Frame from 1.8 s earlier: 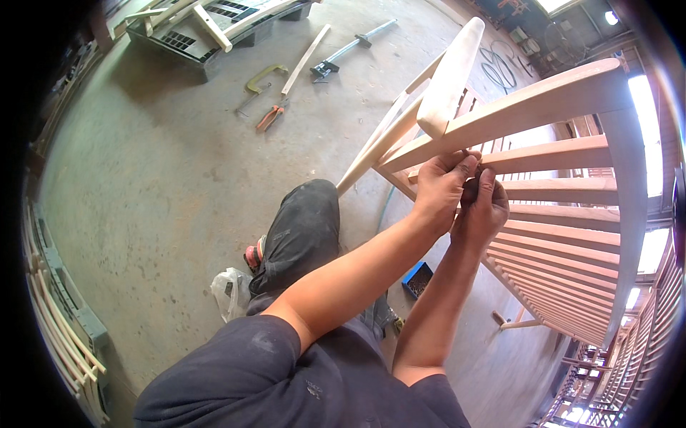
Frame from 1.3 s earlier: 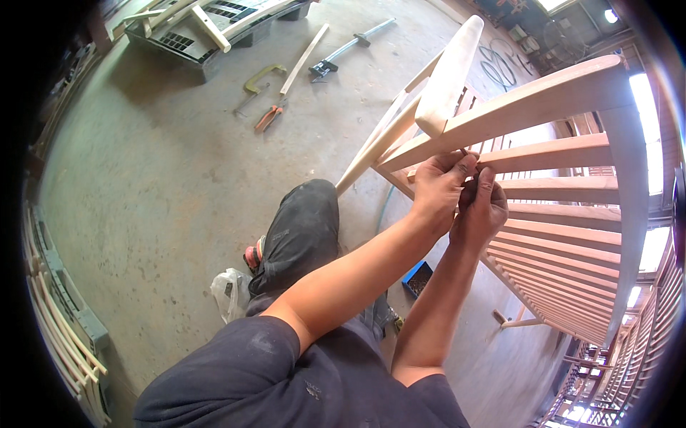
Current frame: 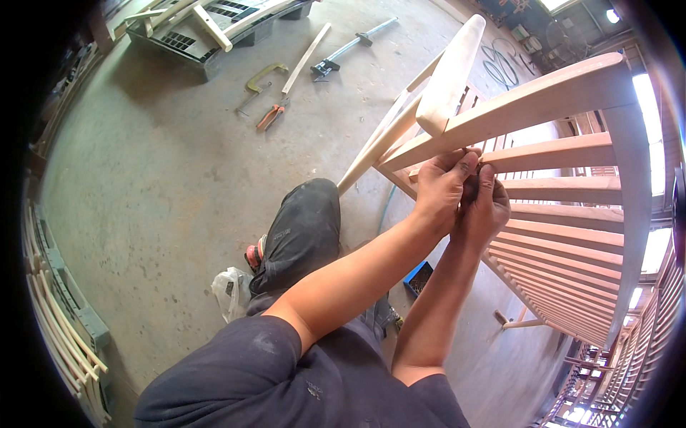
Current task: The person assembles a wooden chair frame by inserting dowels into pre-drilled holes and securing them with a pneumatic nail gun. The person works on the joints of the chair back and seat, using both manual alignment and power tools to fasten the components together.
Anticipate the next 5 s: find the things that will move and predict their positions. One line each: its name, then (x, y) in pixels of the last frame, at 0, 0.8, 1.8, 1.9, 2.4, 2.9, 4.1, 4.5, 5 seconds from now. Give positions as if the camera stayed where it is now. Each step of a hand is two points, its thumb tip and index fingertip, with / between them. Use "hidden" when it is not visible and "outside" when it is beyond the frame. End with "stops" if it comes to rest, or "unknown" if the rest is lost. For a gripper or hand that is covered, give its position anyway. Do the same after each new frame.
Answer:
left hand: (475, 152)/(474, 158) (474, 154)/(473, 158) (435, 107)/(437, 133) (433, 105)/(435, 131) (424, 102)/(432, 119) (409, 86)/(432, 99) (446, 147)/(458, 135) (439, 148)/(455, 144) (450, 152)/(458, 147)
right hand: (492, 169)/(476, 171) (489, 169)/(475, 170) (484, 168)/(478, 167) (485, 164)/(475, 173) (490, 163)/(470, 171) (473, 153)/(465, 154) (471, 147)/(452, 148) (468, 153)/(462, 146) (476, 161)/(465, 152)

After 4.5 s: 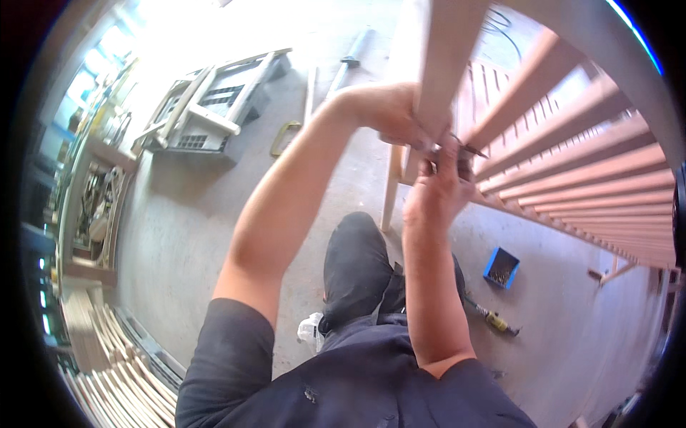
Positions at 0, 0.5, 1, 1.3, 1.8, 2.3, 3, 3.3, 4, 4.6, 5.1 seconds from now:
thin dark metal driver bit: (469, 150) (479, 150) (487, 158) (472, 151) (469, 149) (470, 149) (469, 149) (471, 148) (470, 147) (473, 146) (476, 145)
left hand: (425, 150)/(441, 136) (439, 147)/(448, 136) (445, 151)/(447, 136) (430, 148)/(438, 140) (424, 145)/(434, 137) (427, 149)/(439, 136) (429, 147)/(439, 134) (426, 147)/(434, 137) (431, 123)/(446, 128) (448, 125)/(448, 129) (456, 113)/(443, 127)
right hand: (455, 140)/(450, 135) (474, 140)/(463, 134) (477, 146)/(466, 137) (466, 144)/(456, 137) (458, 141)/(453, 143) (462, 140)/(450, 140) (460, 138)/(446, 139) (460, 139)/(446, 143) (457, 138)/(450, 132) (461, 138)/(457, 132) (470, 137)/(465, 132)

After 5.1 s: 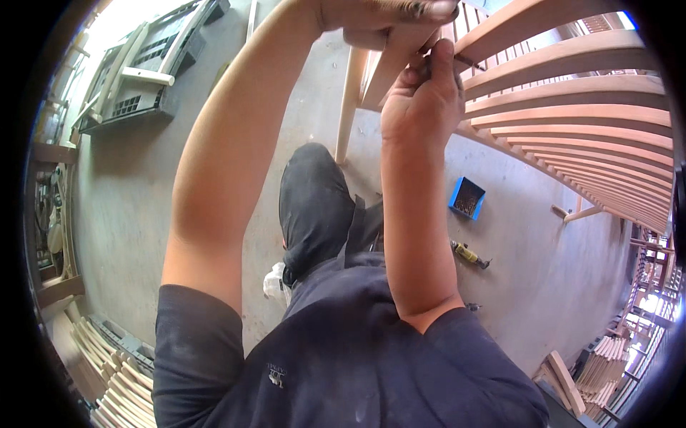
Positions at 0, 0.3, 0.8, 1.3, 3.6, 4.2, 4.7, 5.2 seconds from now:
thin dark metal driver bit: (461, 59) (463, 57) (464, 61) (460, 55) hidden hidden hidden (389, 68)
left hand: (452, 12)/(424, 32) (458, 8)/(430, 36) (458, 15)/(432, 39) (465, 8)/(428, 36) (401, 11)/(386, 29) (395, 17)/(402, 27) (389, 15)/(396, 17) (388, 5)/(392, 17)

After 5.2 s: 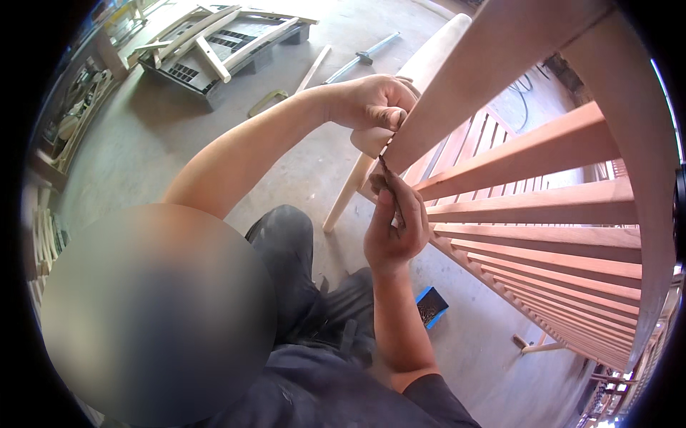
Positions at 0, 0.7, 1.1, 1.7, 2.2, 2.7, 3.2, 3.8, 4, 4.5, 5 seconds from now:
thin dark metal driver bit: (388, 177) (371, 179) (362, 180) (387, 166) (386, 160) (388, 158) (384, 155) (385, 155) (388, 151) (382, 158) (383, 163)
left hand: (400, 127)/(414, 130) (408, 129)/(415, 136) (402, 119)/(418, 123) (395, 108)/(419, 118) (397, 116)/(418, 120) (399, 115)/(421, 119) (394, 112)/(419, 115) (396, 115)/(422, 114) (397, 117)/(422, 119) (396, 119)/(415, 122) (393, 111)/(412, 120)
right hand: (390, 188)/(392, 176) (341, 175)/(353, 158) (345, 202)/(359, 187) (384, 181)/(388, 180) (378, 173)/(381, 176) (376, 169)/(380, 184) (363, 166)/(366, 173) (370, 165)/(372, 172) (362, 168)/(368, 177) (355, 178)/(368, 182) (372, 180)/(382, 180)

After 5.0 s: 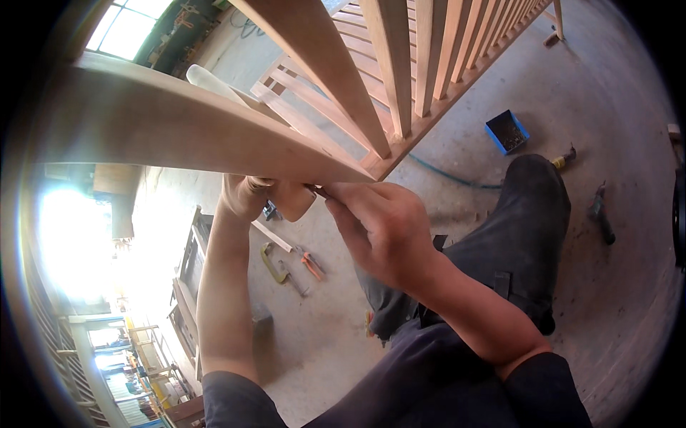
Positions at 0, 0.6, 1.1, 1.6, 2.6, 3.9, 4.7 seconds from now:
left hand: (262, 177)/(282, 146) (265, 175)/(282, 140) (265, 175)/(280, 139) (260, 169)/(277, 146) (260, 173)/(273, 132) (271, 175)/(280, 129) (272, 175)/(283, 132)
right hand: (337, 205)/(339, 195) (328, 207)/(326, 198) (330, 207)/(334, 201) (335, 202)/(335, 194) (327, 215)/(333, 213) (328, 202)/(335, 201) (331, 207)/(333, 203)

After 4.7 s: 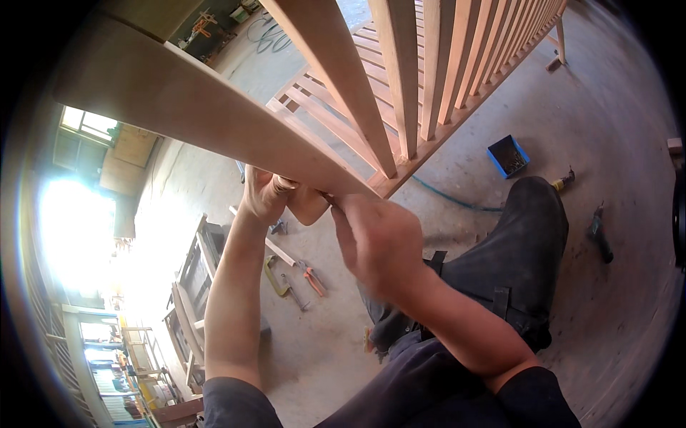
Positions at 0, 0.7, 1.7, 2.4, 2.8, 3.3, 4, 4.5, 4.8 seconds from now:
left hand: (293, 180)/(302, 145) (293, 181)/(303, 152) (293, 182)/(305, 160) (292, 179)/(303, 152) (288, 181)/(301, 150) (289, 182)/(298, 152) (291, 181)/(299, 144) (291, 179)/(304, 145) (294, 182)/(309, 155)

